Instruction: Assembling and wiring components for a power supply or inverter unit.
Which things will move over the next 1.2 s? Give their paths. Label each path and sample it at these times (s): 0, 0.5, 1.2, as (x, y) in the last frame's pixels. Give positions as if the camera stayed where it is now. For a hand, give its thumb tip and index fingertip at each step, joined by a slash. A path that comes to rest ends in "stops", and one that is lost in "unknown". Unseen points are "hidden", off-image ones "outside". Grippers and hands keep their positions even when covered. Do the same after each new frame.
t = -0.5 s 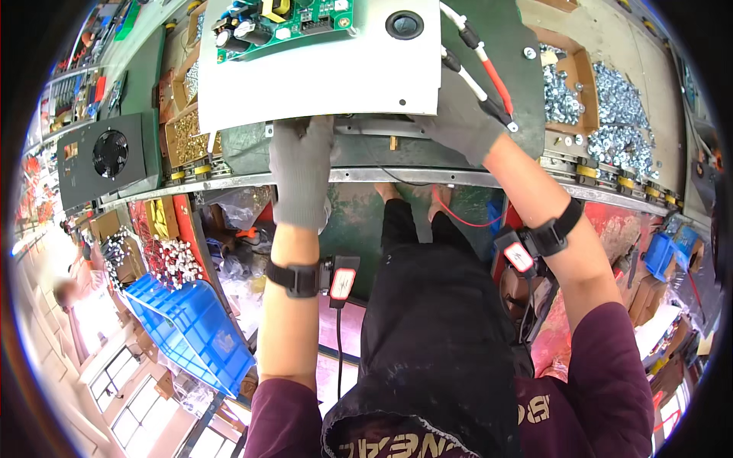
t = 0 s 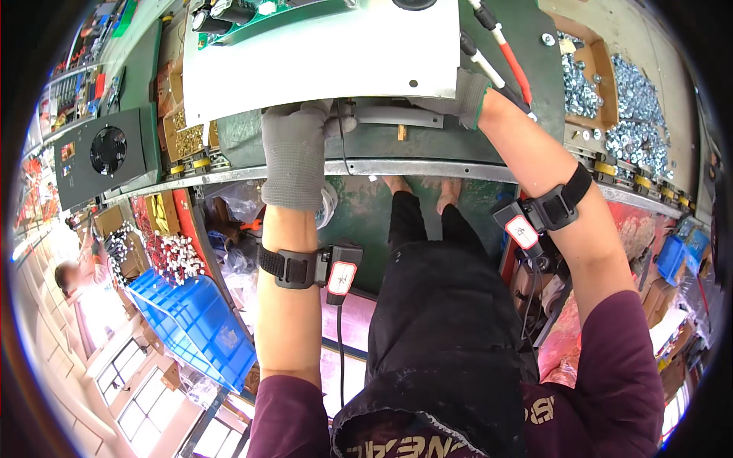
thin black wire: (342, 144) (345, 133) (371, 154)
left hand: (324, 89)/(328, 85) (336, 82)/(341, 75) (310, 109)/(314, 87)
right hand: (380, 83)/(363, 69) (376, 98)/(356, 74) (366, 94)/(358, 74)

